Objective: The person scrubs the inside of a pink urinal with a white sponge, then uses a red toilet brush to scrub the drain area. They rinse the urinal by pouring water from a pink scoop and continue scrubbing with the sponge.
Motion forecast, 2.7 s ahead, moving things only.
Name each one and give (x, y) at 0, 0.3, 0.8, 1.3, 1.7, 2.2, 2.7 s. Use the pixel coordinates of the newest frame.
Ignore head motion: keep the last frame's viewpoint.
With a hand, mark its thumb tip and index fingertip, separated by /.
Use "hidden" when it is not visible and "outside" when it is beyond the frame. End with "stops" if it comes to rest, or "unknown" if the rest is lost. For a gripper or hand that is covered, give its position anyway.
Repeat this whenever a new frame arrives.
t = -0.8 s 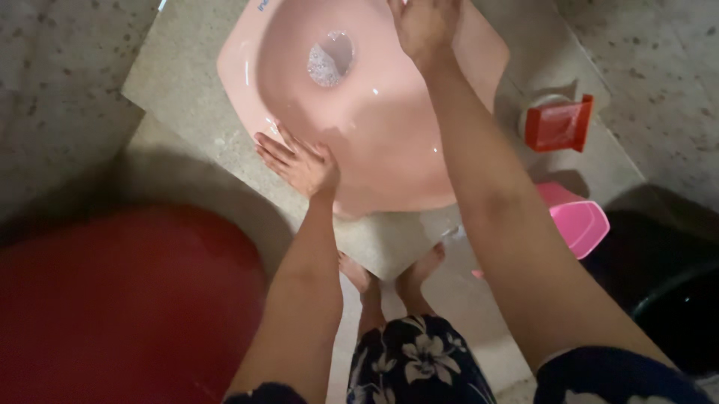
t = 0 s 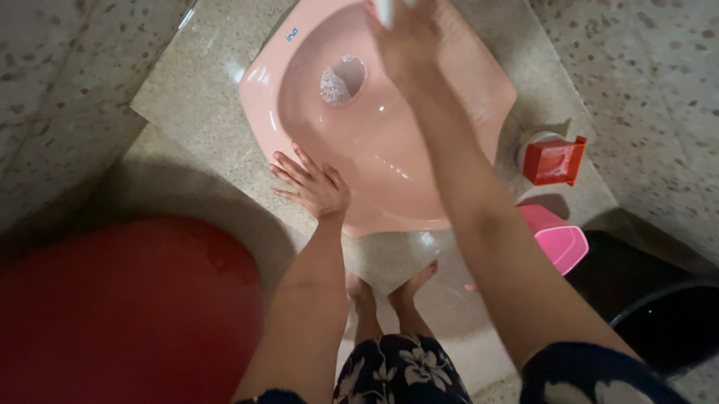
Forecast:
white and pink scrubbing sponge: (389, 10) (463, 101) (340, 127) (359, 113) (414, 143) (312, 117) (328, 161)
left hand: (328, 165)/(293, 145) (327, 165)/(295, 142) (327, 166)/(301, 143) (324, 167)/(297, 145) (323, 166)/(296, 145) (298, 170)/(270, 162) (301, 168)/(272, 159)
right hand: (366, 13)/(389, 1) (410, 123)/(431, 105) (340, 145)/(336, 122) (343, 134)/(356, 106) (395, 160)/(397, 135) (311, 121)/(319, 94) (333, 170)/(326, 145)

